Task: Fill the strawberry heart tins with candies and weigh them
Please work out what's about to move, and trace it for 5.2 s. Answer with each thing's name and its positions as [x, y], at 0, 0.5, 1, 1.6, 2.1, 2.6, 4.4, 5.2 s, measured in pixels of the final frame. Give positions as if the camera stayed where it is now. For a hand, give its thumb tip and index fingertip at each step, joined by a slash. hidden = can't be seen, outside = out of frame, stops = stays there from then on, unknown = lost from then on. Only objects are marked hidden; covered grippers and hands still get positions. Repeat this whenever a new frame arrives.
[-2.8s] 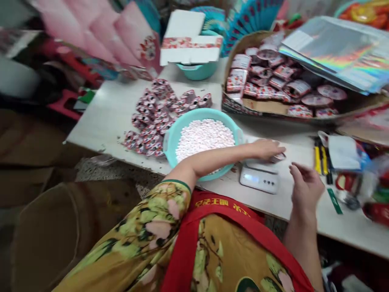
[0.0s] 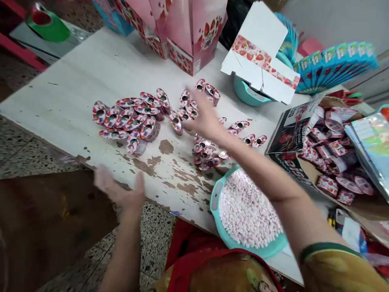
cluster of strawberry candy tins: [170, 122] [185, 121] [183, 118] [167, 108] [157, 100] [141, 92] [135, 87] [129, 80]
right hand: [187, 124]/[189, 88] [248, 154]/[244, 121] [224, 154]/[223, 119] [195, 139]/[194, 101] [173, 126]/[170, 90] [156, 111]/[153, 73] [156, 101]/[170, 71] [138, 108]/[166, 79]

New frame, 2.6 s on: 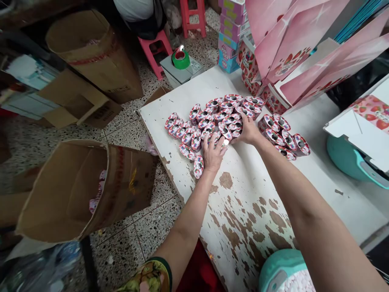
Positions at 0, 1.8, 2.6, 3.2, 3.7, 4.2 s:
cluster of strawberry candy tins: [224, 126] [219, 118] [218, 113] [214, 113] [214, 139] [214, 139]
left hand: [225, 146]/[223, 138] [199, 168]/[173, 141] [212, 144]/[188, 130] [175, 119]/[161, 120] outside outside
right hand: [229, 145]/[240, 112] [232, 135]/[257, 115] [216, 139]/[250, 120] [276, 202]/[315, 151] unknown

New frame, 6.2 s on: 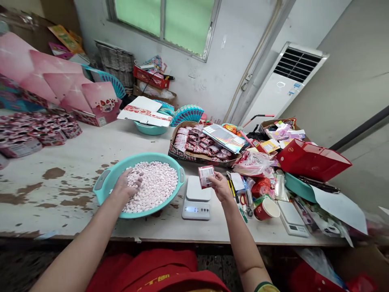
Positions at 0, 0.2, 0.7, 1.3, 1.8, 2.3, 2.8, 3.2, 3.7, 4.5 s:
strawberry candy tin: [206, 176] [196, 168] [156, 166] [154, 158] [156, 160] [156, 162] [160, 163] [162, 163] [180, 165] [161, 168]
right hand: [209, 175]/[212, 171] [200, 162]/[201, 159] [153, 173]/[156, 166] [148, 168]/[151, 164] [151, 168]/[152, 163] [149, 170]/[152, 165] [151, 171]/[153, 166] [156, 171]/[159, 165] [175, 174]/[179, 166] [155, 178]/[155, 170]

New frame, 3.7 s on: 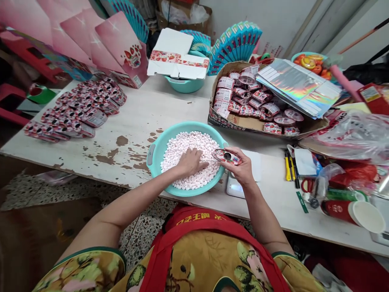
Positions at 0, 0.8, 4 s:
strawberry candy tin: [227, 157] [202, 158] [249, 163]
left hand: [206, 162]/[201, 156] [190, 126]/[192, 146] [195, 123]/[192, 130]
right hand: [220, 163]/[224, 149] [196, 163]/[195, 153] unknown

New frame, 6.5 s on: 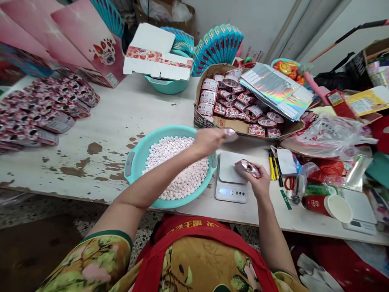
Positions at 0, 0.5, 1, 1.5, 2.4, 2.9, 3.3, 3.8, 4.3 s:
strawberry candy tin: [247, 170] [238, 165] stops
strawberry candy tin: hidden [263, 121] [273, 114] [214, 157] [187, 158] [191, 157] [195, 155] [196, 158] [215, 173]
right hand: [244, 172]/[251, 166] [268, 117]/[268, 122] [269, 124]/[279, 116] [208, 160]/[211, 147] [179, 166]/[180, 157] [181, 165]/[184, 156] [185, 163]/[187, 155] [185, 165]/[189, 154] [208, 183]/[213, 168]

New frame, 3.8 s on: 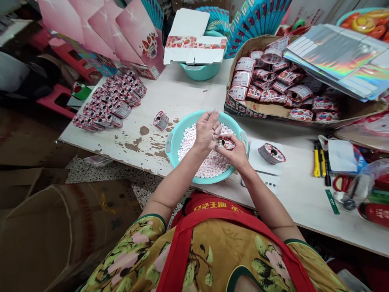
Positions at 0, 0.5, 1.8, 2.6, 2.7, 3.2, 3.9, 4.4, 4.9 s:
strawberry candy tin: [272, 154] [272, 154] [272, 154] [272, 154] [277, 158] [197, 93] [188, 107] [182, 117] [182, 117]
strawberry candy tin: [226, 144] [244, 160] [306, 191] [301, 190] [298, 187] [269, 156] stops
strawberry candy tin: hidden hidden hidden hidden hidden hidden [298, 114] [356, 142] [325, 189]
left hand: [216, 107]/[212, 116] [220, 134]/[219, 134] [268, 141]/[263, 143] [280, 145]/[275, 148] [276, 156]/[271, 157] [197, 100]/[193, 102] [221, 114]/[214, 123] [270, 152]/[269, 154] [269, 154]/[272, 152]
right hand: [216, 148]/[220, 138] [239, 166]/[245, 153] [307, 190]/[319, 188] [302, 190]/[312, 186] [299, 188]/[309, 183] [278, 150]/[287, 140] [306, 103]/[307, 112] [335, 151]/[365, 137] [313, 191]/[328, 185]

